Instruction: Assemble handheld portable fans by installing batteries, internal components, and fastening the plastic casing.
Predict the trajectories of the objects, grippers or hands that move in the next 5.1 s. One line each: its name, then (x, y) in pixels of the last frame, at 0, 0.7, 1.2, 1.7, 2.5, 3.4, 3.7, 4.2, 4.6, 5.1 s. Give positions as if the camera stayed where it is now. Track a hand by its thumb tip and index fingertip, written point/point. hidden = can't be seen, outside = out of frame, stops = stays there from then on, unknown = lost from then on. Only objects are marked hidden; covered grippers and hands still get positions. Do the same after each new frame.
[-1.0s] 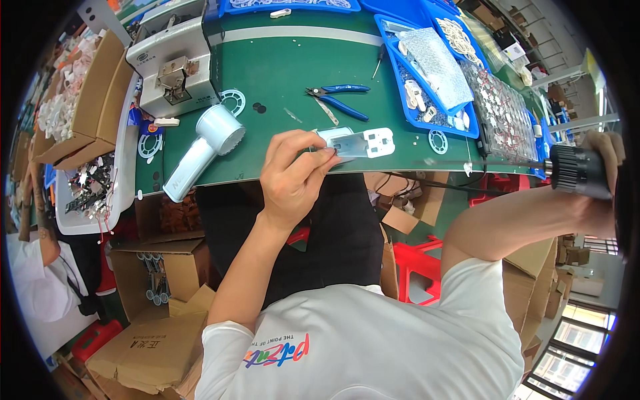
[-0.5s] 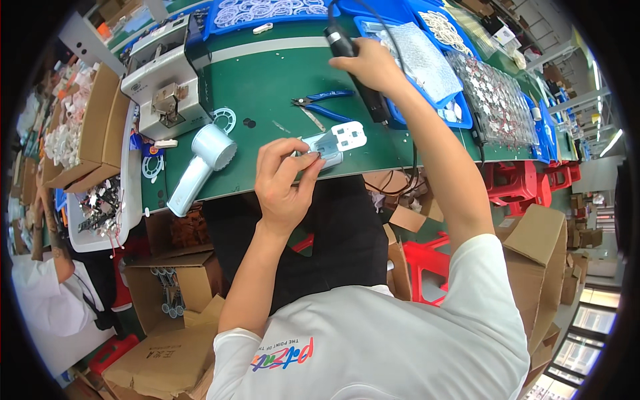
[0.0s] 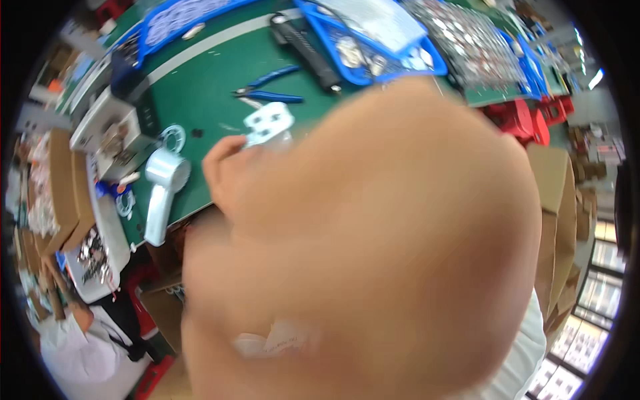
light blue fan handle: (265, 127) (305, 141) (334, 191) (305, 217) hidden hidden hidden hidden hidden hidden
light blue fan head with wires: (276, 150) (277, 156) (232, 218) (200, 248) (262, 233) (231, 208) (292, 192) (310, 192) (336, 187) (310, 216)
clear plastic cover: hidden hidden hidden hidden hidden (434, 205) (568, 239) hidden hidden hidden
light blue ring grille: hidden hidden (232, 216) (196, 245) (253, 230) (209, 198) (276, 178) (296, 179) (335, 184) (315, 209)
left hand: (265, 157)/(256, 154) (286, 166)/(271, 140) (261, 221)/(232, 191) (224, 248)/(198, 229) (285, 249)/(238, 179) (199, 230)/(221, 169) (273, 201)/(294, 155) (299, 197)/(311, 157) (357, 212)/(342, 164) (331, 234)/(307, 181)
right hand: (298, 83)/(300, 55) (310, 144)/(306, 124) (342, 208)/(340, 188) (316, 230)/(314, 218) (278, 252)/(259, 215) (432, 228)/(437, 193) (562, 237)/(566, 242) (546, 248)/(544, 252) (569, 203)/(567, 194) (310, 227)/(308, 197)

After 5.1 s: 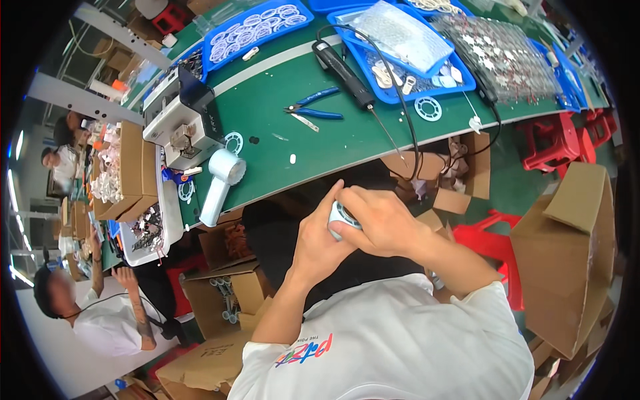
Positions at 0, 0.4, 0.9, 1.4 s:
light blue fan head with wires: (342, 218) (358, 210) (344, 211) (315, 218)
light blue ring grille: (347, 212) (350, 200) (354, 184) (341, 31)
left hand: (361, 237)/(343, 187) (369, 228)/(352, 179) (354, 229)/(343, 181) (334, 227)/(320, 191)
right hand: (341, 227)/(341, 200) (356, 214)/(351, 193) (350, 178)/(341, 178) (350, 11)/(341, 16)

